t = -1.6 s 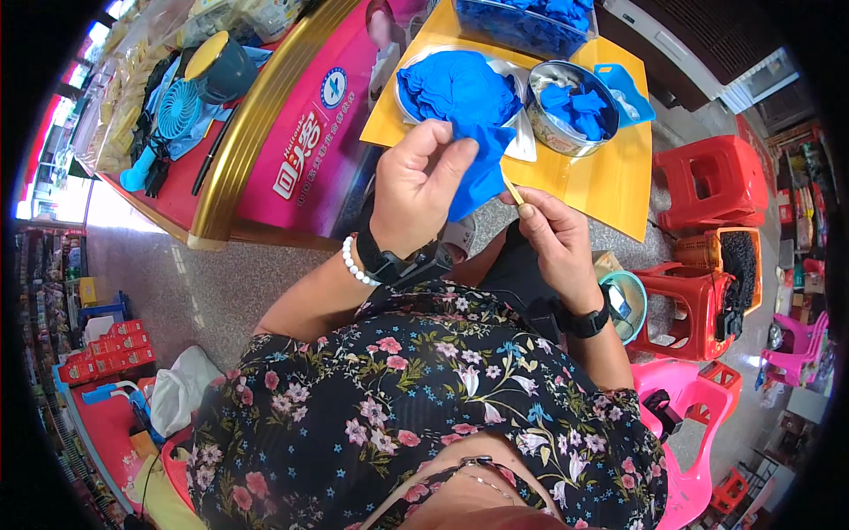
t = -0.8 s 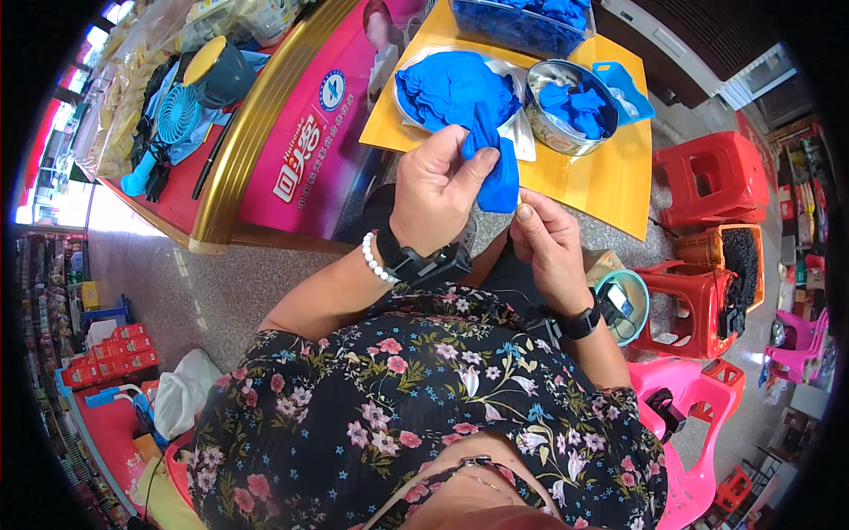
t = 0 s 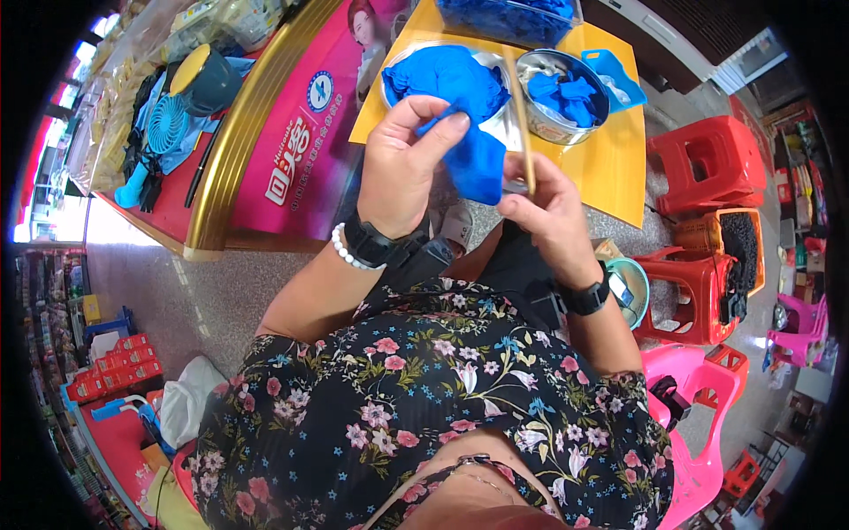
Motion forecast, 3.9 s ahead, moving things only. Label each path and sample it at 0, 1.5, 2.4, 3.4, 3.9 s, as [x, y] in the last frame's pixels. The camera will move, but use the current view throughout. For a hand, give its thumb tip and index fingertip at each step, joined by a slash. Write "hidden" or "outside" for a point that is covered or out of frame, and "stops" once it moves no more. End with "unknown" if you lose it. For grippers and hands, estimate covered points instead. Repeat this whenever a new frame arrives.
wooden stick: [521, 122] [572, 144] [585, 116] [569, 154] [580, 141]
blue fabric piece: [471, 156] [502, 167] [559, 90] stops
blue fabric piece: hidden hidden hidden [455, 79] [477, 92]
left hand: [456, 118]/[449, 107] [482, 164]/[482, 158] [448, 115]/[433, 103] [468, 106]/[450, 87] [462, 98]/[460, 94]
right hand: [495, 186]/[494, 175] [529, 168]/[524, 170] [584, 135]/[586, 144] [560, 174]/[558, 180] [543, 155]/[540, 157]

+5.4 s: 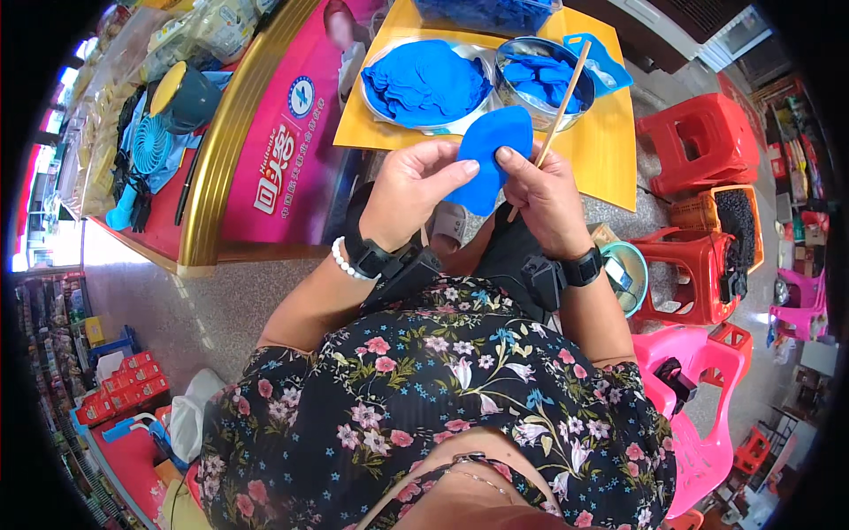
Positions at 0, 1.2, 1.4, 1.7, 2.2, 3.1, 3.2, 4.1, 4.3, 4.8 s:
wooden stick: [552, 130] [549, 136] [516, 136] [530, 135] [544, 132] [526, 132] [511, 132] [525, 128] [527, 130] [539, 133]
blue fabric piece: [490, 156] [448, 137] [479, 144] [470, 151] [467, 150] [488, 167] [483, 170] [468, 167] stops
left hand: [474, 164]/[484, 159] [450, 158]/[439, 152] [482, 176]/[480, 162] [459, 149]/[457, 130] [471, 153]/[477, 143] [496, 177]/[483, 166] [484, 170]/[482, 170] [467, 160]/[463, 153] [466, 147]/[459, 144] [471, 145]/[462, 139]
right hand: [505, 149]/[504, 156] [514, 152]/[515, 166] [481, 159]/[477, 170] [490, 160]/[492, 174] [493, 164]/[494, 176] [481, 175]/[500, 178] [475, 181]/[496, 183] [487, 153]/[492, 142] [482, 166]/[481, 168] [489, 168]/[485, 171]

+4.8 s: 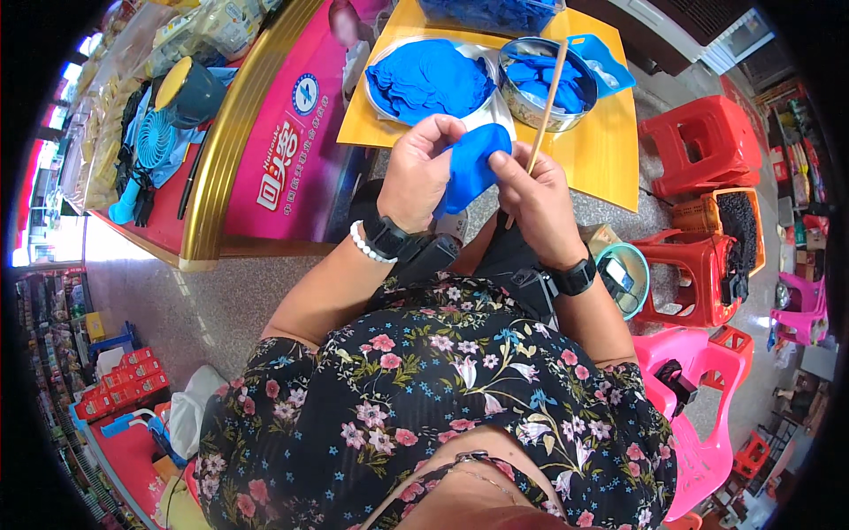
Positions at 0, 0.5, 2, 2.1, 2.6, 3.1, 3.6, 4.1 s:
wooden stick: [541, 130] [544, 126] [521, 123] [531, 121] [529, 120] [531, 125] [541, 141] [550, 124]
blue fabric piece: [474, 164] [476, 166] [486, 186] [479, 175] [475, 167] [470, 178] [478, 138] [486, 146]
left hand: [474, 142]/[465, 135] [489, 148]/[489, 138] [472, 158]/[496, 161] [467, 149]/[495, 147] [474, 161]/[486, 154] [476, 159]/[480, 161] [466, 142]/[481, 150] [460, 142]/[486, 134]
right hand: [491, 165]/[487, 168] [501, 154]/[502, 162] [499, 159]/[499, 167] [498, 156]/[495, 161] [488, 169]/[489, 167] [496, 166]/[492, 162] [483, 167]/[487, 159] [507, 154]/[510, 136]

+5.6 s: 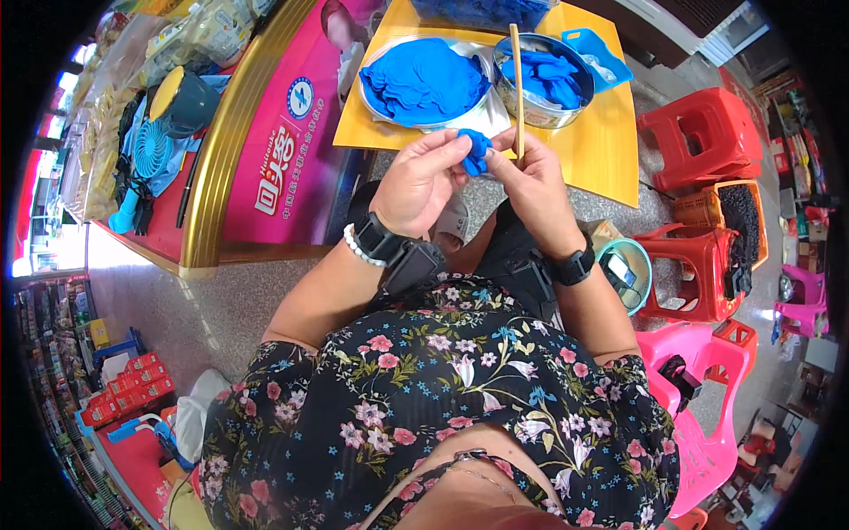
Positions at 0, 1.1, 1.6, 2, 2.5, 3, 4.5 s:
wooden stick: [519, 117] [530, 118] [555, 128] [549, 128] [549, 122] [570, 133] [544, 126]
blue fabric piece: [474, 151] [480, 156] [493, 140] [490, 145] [488, 147] [498, 142] [477, 155]
left hand: [459, 141]/[477, 135] [461, 145]/[474, 140] [463, 145]/[459, 135] [471, 160]/[471, 149] [453, 142]/[453, 135] [464, 141]/[476, 134] [456, 137]/[474, 134]
right hand: [486, 152]/[486, 149] [491, 151]/[486, 153] [516, 140]/[511, 140] [514, 145]/[512, 132] [502, 155]/[492, 138] [533, 130]/[535, 135] [502, 154]/[498, 152]

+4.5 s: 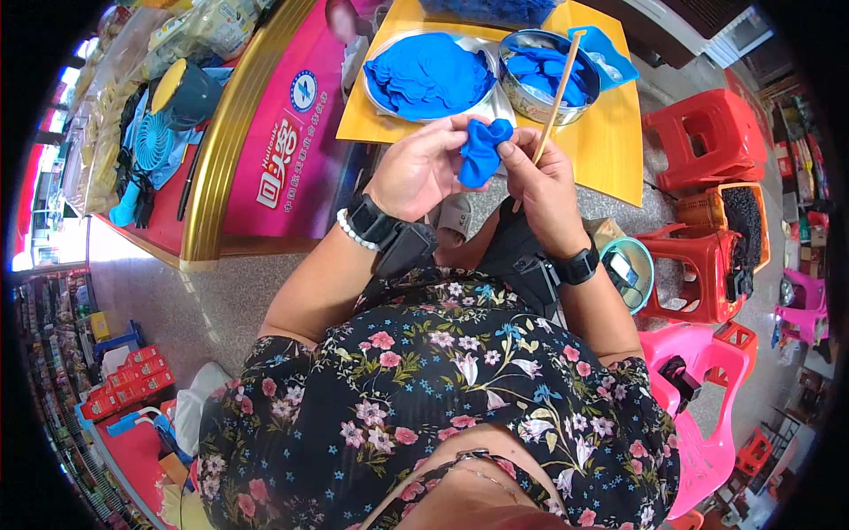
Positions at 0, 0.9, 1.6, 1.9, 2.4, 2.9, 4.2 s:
wooden stick: [549, 122] [562, 120] [575, 121] [575, 123] [548, 119] [533, 120] [560, 116]
blue fabric piece: [482, 150] [496, 154] [500, 149] [504, 150] [497, 170] [455, 110] [496, 130]
left hand: [460, 131]/[479, 129] [474, 153]/[479, 123] [482, 156]/[475, 130] [495, 174]/[493, 163] [499, 186]/[492, 204] [455, 127]/[473, 140] [440, 124]/[453, 111]
right hand: [506, 149]/[503, 147] [518, 135]/[517, 132] [528, 127]/[527, 127] [530, 129]/[529, 134] [511, 134]/[502, 138] [497, 143]/[492, 149] [523, 132]/[519, 136]

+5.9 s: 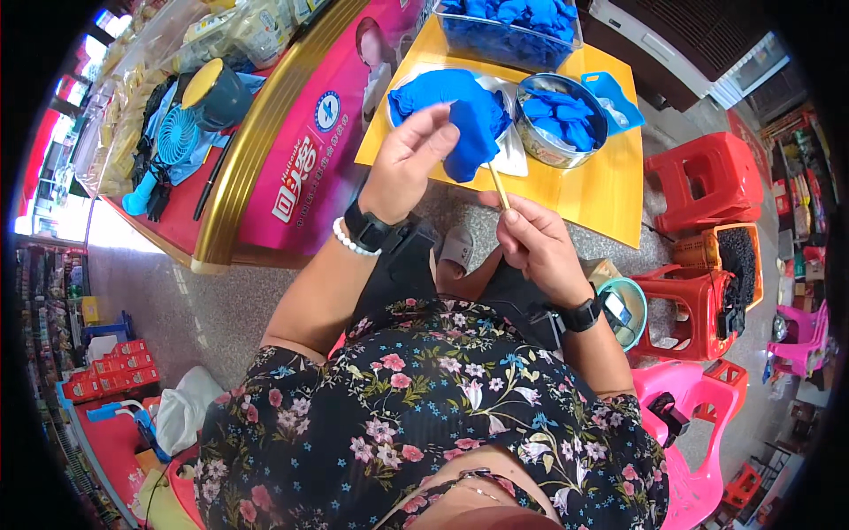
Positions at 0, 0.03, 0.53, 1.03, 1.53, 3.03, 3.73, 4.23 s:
wooden stick: [499, 185] [500, 185] [498, 194] [500, 194] [511, 194] [512, 198] [504, 205] [529, 197]
blue fabric piece: [472, 136] [470, 143] [471, 157] [468, 162] [474, 165] [477, 163] [473, 167] [498, 172]
left hand: [452, 130]/[458, 115] [458, 137]/[469, 126] [475, 148]/[474, 144] [468, 148]/[469, 162] [469, 162]/[455, 124] [483, 161]/[478, 164] [467, 170]/[476, 153] [486, 220]/[467, 119]
right hand: [510, 211]/[486, 197] [510, 213]/[483, 201] [516, 225]/[495, 212] [515, 223]/[496, 210] [521, 218]/[506, 203] [520, 224]/[505, 209] [523, 228]/[506, 218] [534, 218]/[523, 203]

